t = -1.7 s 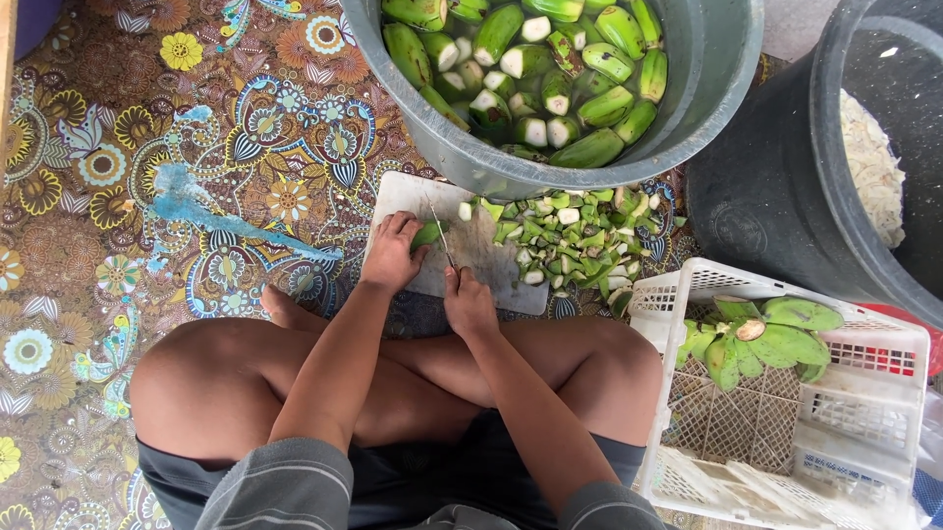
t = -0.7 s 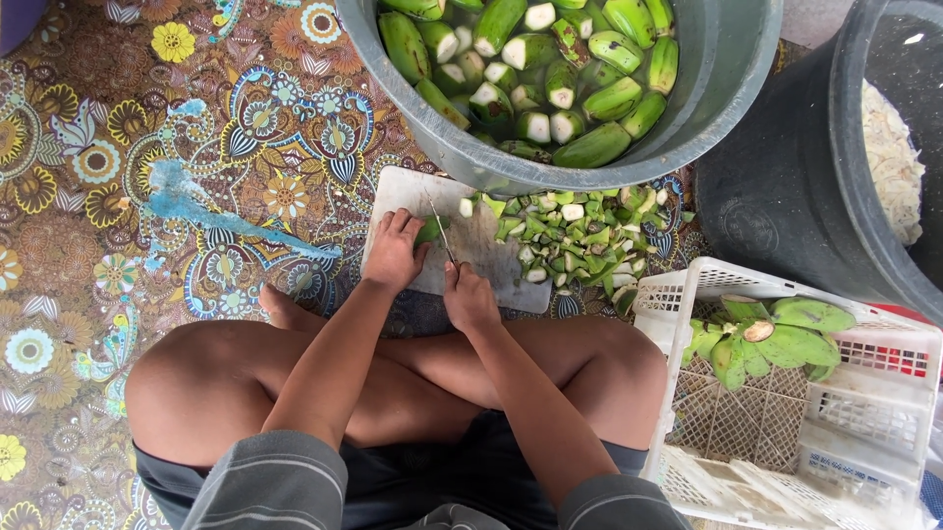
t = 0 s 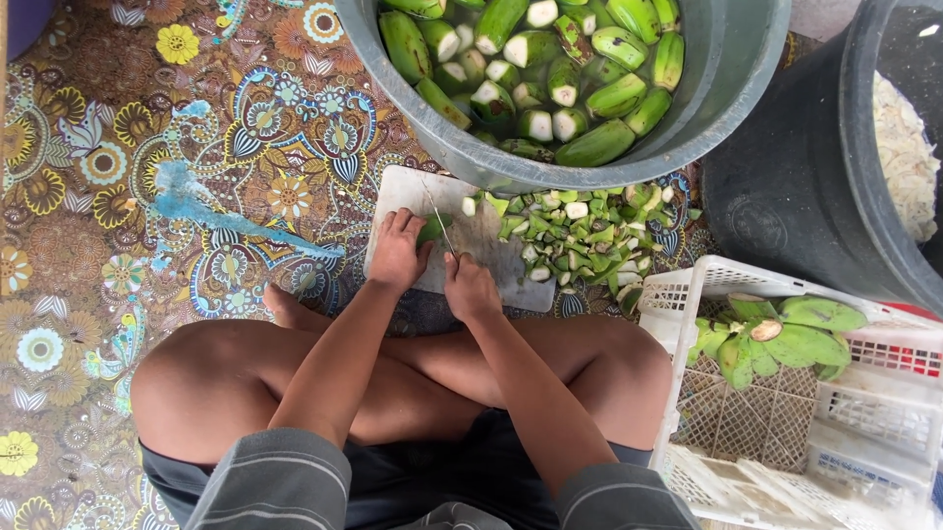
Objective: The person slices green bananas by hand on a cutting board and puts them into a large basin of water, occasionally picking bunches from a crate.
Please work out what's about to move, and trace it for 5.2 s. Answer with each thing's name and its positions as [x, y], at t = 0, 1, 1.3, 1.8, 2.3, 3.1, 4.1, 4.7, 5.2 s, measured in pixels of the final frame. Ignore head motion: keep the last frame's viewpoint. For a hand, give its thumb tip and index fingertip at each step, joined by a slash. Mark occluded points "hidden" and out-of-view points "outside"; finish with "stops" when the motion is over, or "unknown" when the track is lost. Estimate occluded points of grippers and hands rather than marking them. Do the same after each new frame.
knife with wooden handle: [442, 230] [441, 230] [443, 232] [481, 247] [635, 272] outside [913, 406] [879, 363] [892, 355]
green banana: [424, 230] [421, 229] [421, 229] [419, 219] [433, 194] hidden hidden hidden hidden
bunch of green bananas: [772, 337] [772, 337] [772, 337] [772, 337] [772, 337] [772, 337] [772, 337] [795, 328] [799, 328]
left hand: [430, 247]/[424, 226] [428, 243]/[422, 222] [430, 245]/[423, 223] [424, 237]/[412, 208] [445, 214]/[428, 174] [464, 92]/[462, 62] [659, 141]/[670, 140] [754, 362]/[735, 309] [741, 347]/[716, 336]
right hand: [452, 255]/[459, 274] [453, 252]/[458, 273] [452, 251]/[460, 274] [479, 273]/[495, 289] [648, 324]/[655, 331] [637, 24]/[641, 66] [857, 403]/[841, 410] [840, 355]/[828, 364] [848, 353]/[834, 363]

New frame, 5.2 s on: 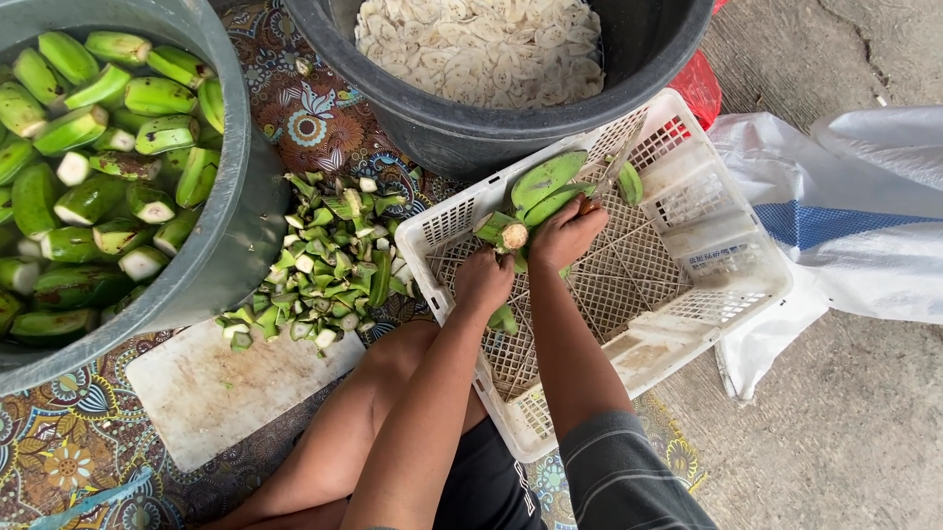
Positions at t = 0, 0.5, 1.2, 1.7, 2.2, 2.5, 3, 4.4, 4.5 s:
knife with wooden handle: [610, 169] [603, 169] [428, 303] [240, 367] [310, 339] [298, 314] [356, 273] [264, 331] [237, 344]
green banana: [501, 312] [519, 367] [307, 387] [202, 397] [207, 388] [211, 386] [209, 385] [197, 395] [200, 391]
bunch of green bananas: [538, 206] [535, 208] [537, 225] stops
left hand: [510, 261]/[497, 262] [560, 280]/[549, 306] [215, 372]/[197, 367] [215, 412]/[182, 398] [217, 401]/[188, 388] [222, 397]/[191, 386] [224, 396]/[191, 386] [209, 392]/[176, 383] [216, 393]/[180, 384]
right hand: [581, 196]/[584, 210] [576, 195]/[579, 206] [399, 344]/[414, 313] [261, 394]/[289, 388] [322, 367]/[357, 344] [308, 324]/[353, 318] [362, 281]/[387, 270] [291, 363]/[334, 360] [262, 385]/[313, 370]

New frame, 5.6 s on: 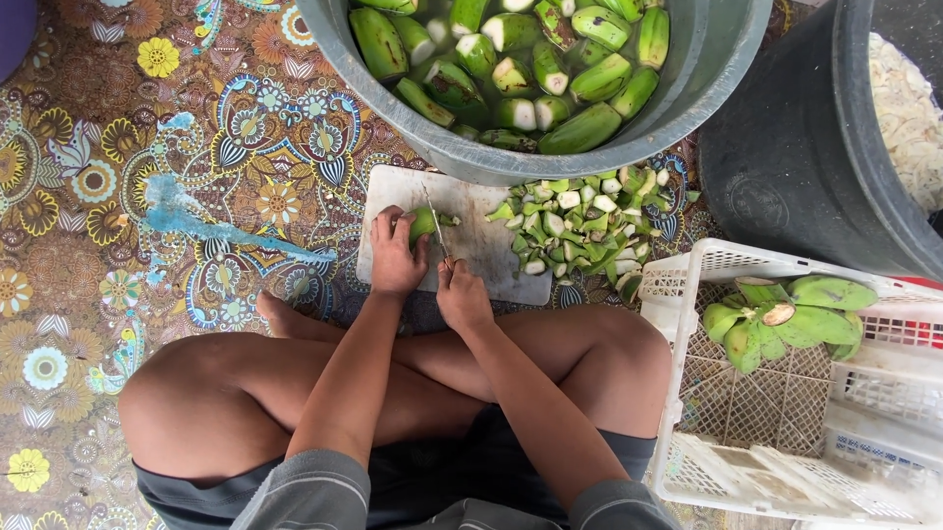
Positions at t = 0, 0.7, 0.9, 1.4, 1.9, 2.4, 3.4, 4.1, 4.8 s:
knife with wooden handle: [436, 225] [437, 223] [436, 223] [441, 230] [435, 219] [500, 229] [453, 236] [446, 230] [446, 226]
right hand: [445, 265]/[452, 278] [447, 259]/[454, 275] [448, 260]/[456, 275] [450, 265]/[462, 279] [442, 254]/[451, 264] [525, 252]/[535, 261] [456, 270]/[468, 282] [455, 272]/[460, 283] [451, 268]/[460, 278]

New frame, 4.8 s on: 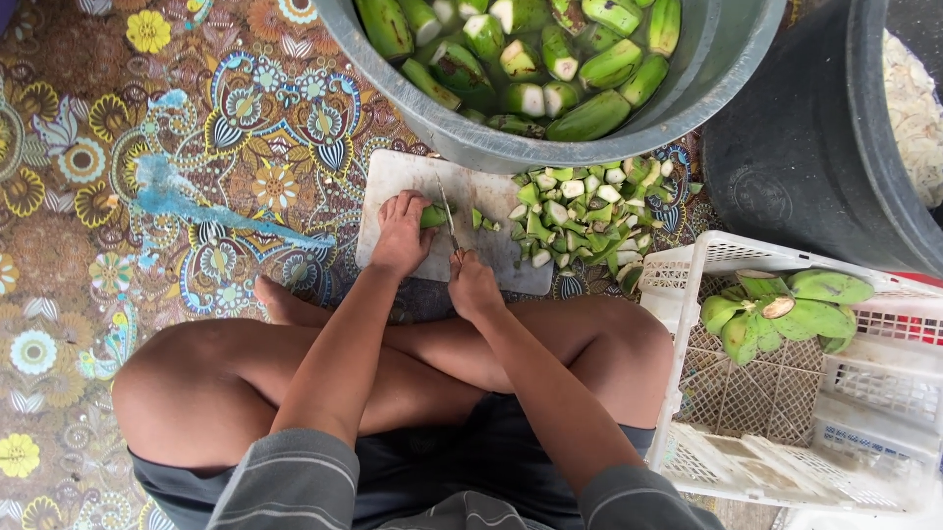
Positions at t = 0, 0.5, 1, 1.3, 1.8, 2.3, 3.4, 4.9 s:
knife with wooden handle: [448, 215] [445, 211] [451, 224] [551, 230] [605, 202] [640, 210] [651, 218] outside
green banana: [429, 216] [426, 215] [424, 214] [426, 217] [435, 224] [418, 223] [418, 223] [490, 138]
left hand: [435, 232]/[428, 208] [435, 231]/[428, 207] [435, 234]/[425, 209] [436, 232]/[425, 206] [453, 238]/[449, 202] [592, 217]/[578, 182] [546, 237]/[543, 192] [475, 154]/[488, 94]
right hand: [454, 257]/[461, 268] [451, 250]/[456, 260] [462, 260]/[471, 263] [578, 260]/[595, 263] [636, 235]/[647, 213] [667, 252]/[684, 233] [690, 265]/[707, 239] [621, 12]/[644, 34]

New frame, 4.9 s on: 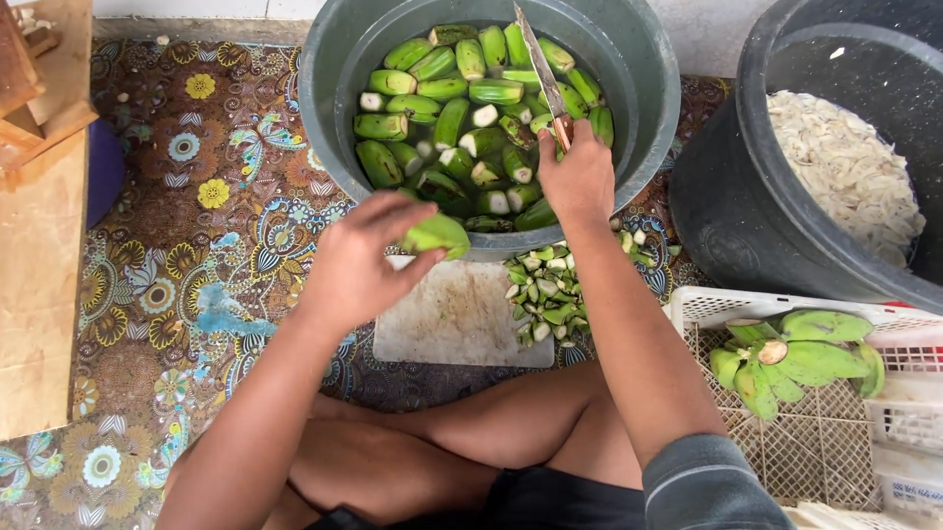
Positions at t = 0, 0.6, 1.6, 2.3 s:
knife with wooden handle: [542, 77] [535, 78] [544, 68] [585, 65]
green banana: [435, 236] [495, 172] hidden hidden
left hand: [431, 247]/[432, 206] [472, 197]/[493, 165] [479, 179]/[455, 148] [469, 172]/[453, 155]
right hand: [538, 133]/[562, 143] [540, 136]/[559, 146] [547, 125]/[562, 136] [582, 130]/[584, 140]

